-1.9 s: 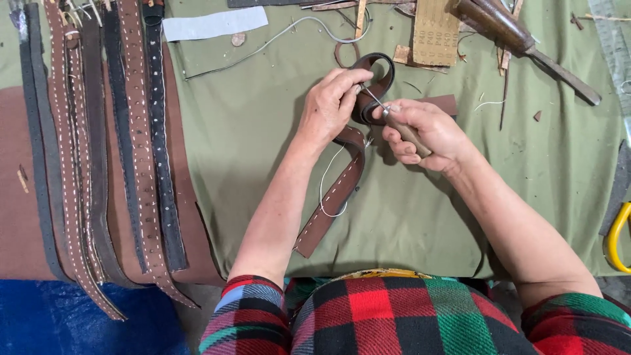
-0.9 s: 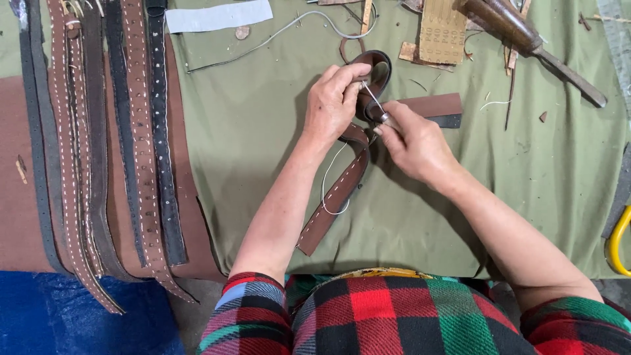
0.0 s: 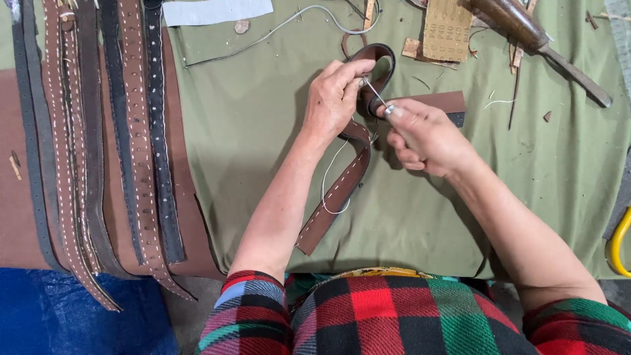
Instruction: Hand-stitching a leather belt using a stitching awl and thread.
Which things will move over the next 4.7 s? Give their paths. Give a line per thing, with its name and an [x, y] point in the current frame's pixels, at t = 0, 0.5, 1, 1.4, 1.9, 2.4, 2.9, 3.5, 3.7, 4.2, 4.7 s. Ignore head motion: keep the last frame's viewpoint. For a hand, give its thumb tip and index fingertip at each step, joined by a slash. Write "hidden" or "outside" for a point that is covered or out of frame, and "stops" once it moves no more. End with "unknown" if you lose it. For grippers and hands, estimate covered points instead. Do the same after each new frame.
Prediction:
wooden-handled stitching awl: [392, 112] [395, 116] [390, 115] [392, 117] [401, 122] [402, 119] [402, 109] [397, 128] [398, 122] stops
left hand: [352, 82]/[371, 64] [358, 82]/[375, 63] [360, 70]/[371, 55] [358, 71]/[368, 57] [359, 76]/[374, 65] [364, 84]/[375, 65] [354, 84]/[370, 64] [364, 83]/[381, 64] [368, 76]/[380, 62] [360, 75]/[376, 61] [372, 85]/[382, 60]
right hand: [391, 116]/[381, 113] [380, 130]/[399, 105] [387, 117]/[385, 127] [386, 125]/[392, 126] [398, 119]/[388, 129] [402, 114]/[386, 125] [401, 125]/[406, 102] [396, 115]/[379, 122] [390, 122]/[385, 117] [392, 125]/[392, 116] [388, 126]/[398, 118]

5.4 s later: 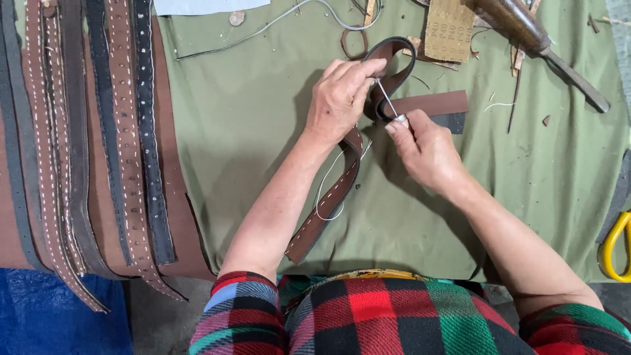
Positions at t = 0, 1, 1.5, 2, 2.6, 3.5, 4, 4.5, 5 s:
wooden-handled stitching awl: [401, 120] [397, 117] [399, 119] [383, 148] [416, 64] [454, 44] [404, 82] [403, 83] [418, 75]
partly stitched brown leather belt: [367, 97] [364, 97] [366, 99] [317, 106] [350, 67] [355, 64] [365, 78] [365, 88] [362, 92]
white stitching thread: [318, 189] [318, 189] [318, 189] [318, 189] [318, 189] [318, 189] [318, 189] [317, 207] [316, 210]
left hand: [367, 76]/[382, 62] [360, 79]/[377, 61] [358, 80]/[377, 63] [315, 52]/[319, 31] [358, 69]/[347, 26] [361, 74]/[357, 38] [371, 82]/[370, 46] [375, 82]/[379, 56] [369, 84]/[385, 67]
right hand: [391, 124]/[405, 139] [394, 125]/[397, 126] [395, 124]/[393, 131] [380, 162]/[384, 144] [386, 80]/[413, 68] [421, 55]/[436, 47] [392, 77]/[401, 69] [402, 81]/[403, 75] [398, 76]/[409, 75]

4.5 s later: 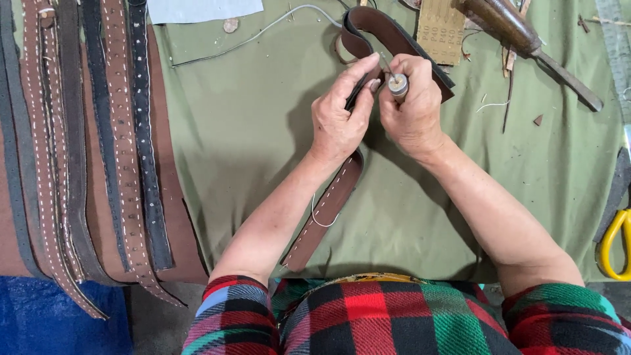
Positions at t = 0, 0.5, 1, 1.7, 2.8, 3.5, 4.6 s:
wooden-handled stitching awl: [398, 85] [413, 77] [411, 83] [408, 84] [465, 48] [394, 93] [403, 88]
partly stitched brown leather belt: [360, 91] [358, 95] [346, 91] [351, 96] [346, 94] [348, 98] [343, 98]
white stitching thread: [314, 209] [312, 211] [314, 208] [317, 206] [393, 70] [374, 83] [374, 82]
left hand: [370, 84]/[373, 58] [364, 86]/[379, 69] [360, 77]/[366, 64] [365, 82]/[374, 73] [360, 79]/[368, 70] [364, 82]/[371, 74] [360, 81]/[366, 71]
right hand: [397, 83]/[398, 76] [393, 78]/[404, 77] [396, 83]/[405, 79] [403, 81]/[406, 74] [444, 51]/[450, 45] [388, 90]/[392, 83] [385, 89]/[399, 82]

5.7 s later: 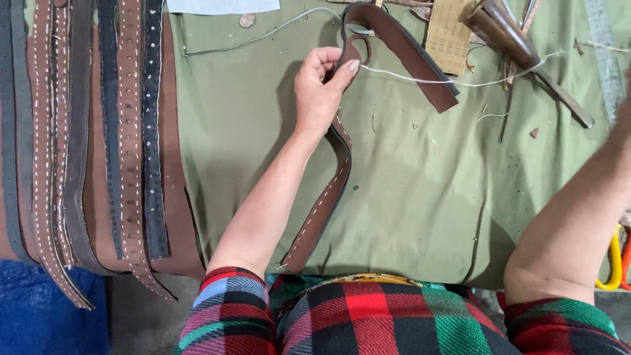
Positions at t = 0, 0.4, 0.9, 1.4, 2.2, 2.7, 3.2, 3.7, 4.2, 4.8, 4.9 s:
wooden-handled stitching awl: hidden [446, 68] [450, 68] [414, 107] [415, 107] [409, 114] [408, 115] [403, 117] [402, 110] hidden hidden
partly stitched brown leather belt: [340, 79] [385, 95] [383, 105] [368, 93] [365, 94] [376, 100] [376, 101] [377, 101] [399, 90] [425, 95] [424, 96]
white stitching thread: [463, 84] [490, 81] stops
left hand: [353, 65]/[341, 57] [381, 96]/[395, 81] [383, 84]/[392, 72] [369, 78]/[372, 57] [364, 69]/[366, 59] [374, 77]/[379, 68] [375, 78]/[379, 69] [382, 84]/[382, 71] [395, 100]/[405, 96] [414, 114]/[423, 115] [412, 114]/[419, 117]
right hand: [586, 14]/[565, 29] [411, 69]/[421, 85] [407, 78]/[425, 83] [410, 111]/[411, 85] [406, 111]/[404, 101] [400, 118]/[398, 107] [399, 120]/[399, 108] [396, 121]/[391, 113] [406, 119]/[395, 112] [436, 80]/[398, 89] [435, 85]/[400, 87]

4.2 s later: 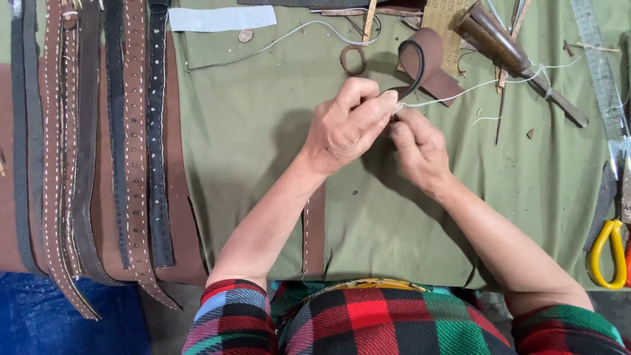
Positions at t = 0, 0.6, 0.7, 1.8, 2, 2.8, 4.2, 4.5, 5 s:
wooden-handled stitching awl: [395, 116] hidden hidden hidden hidden hidden [390, 134] [389, 127] [385, 124]
partly stitched brown leather belt: [389, 97] [414, 101] [414, 102] [415, 85] [419, 84] [380, 108] [352, 105] [352, 105] [347, 101]
left hand: [386, 107]/[395, 102] [404, 119]/[413, 120] [403, 119]/[410, 122] [401, 116]/[408, 116] [405, 115]/[412, 113] [368, 99]/[365, 91] [361, 94]/[364, 86] [363, 96]/[366, 87] [348, 83]/[350, 70]
right hand: [400, 125]/[389, 118] [424, 87]/[390, 96] [424, 91]/[391, 94] [405, 85]/[397, 103] [417, 83]/[398, 105] [384, 123]/[378, 125] [390, 121]/[384, 139] [386, 126]/[390, 128] [389, 122]/[378, 125]

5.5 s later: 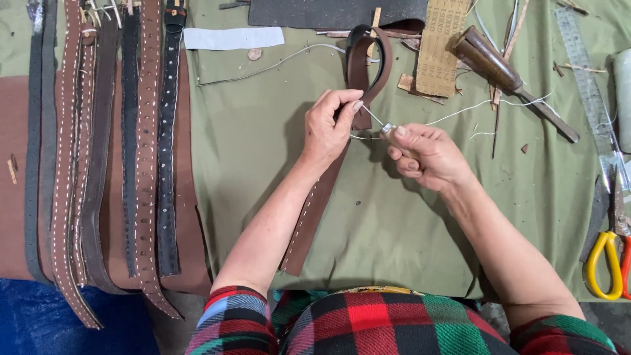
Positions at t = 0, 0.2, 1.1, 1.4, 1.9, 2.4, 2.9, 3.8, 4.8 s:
wooden-handled stitching awl: [391, 133] [390, 133] [390, 141] [390, 133] [387, 139] [384, 142] [406, 121] [406, 124] [396, 130]
left hand: [358, 102]/[360, 94] [357, 104]/[359, 95] [358, 102]/[359, 88] [359, 105]/[361, 99] [360, 106]/[361, 104] [361, 109]/[362, 106] [369, 115]/[353, 86] [348, 100]/[355, 102] [372, 122]/[363, 101]
right hand: [397, 129]/[392, 135] [387, 142]/[394, 125] [395, 130]/[379, 141] [385, 144]/[388, 131] [381, 146]/[385, 139] [378, 150]/[385, 136] [407, 120]/[401, 125] [412, 120]/[403, 124] [402, 134]/[395, 130]

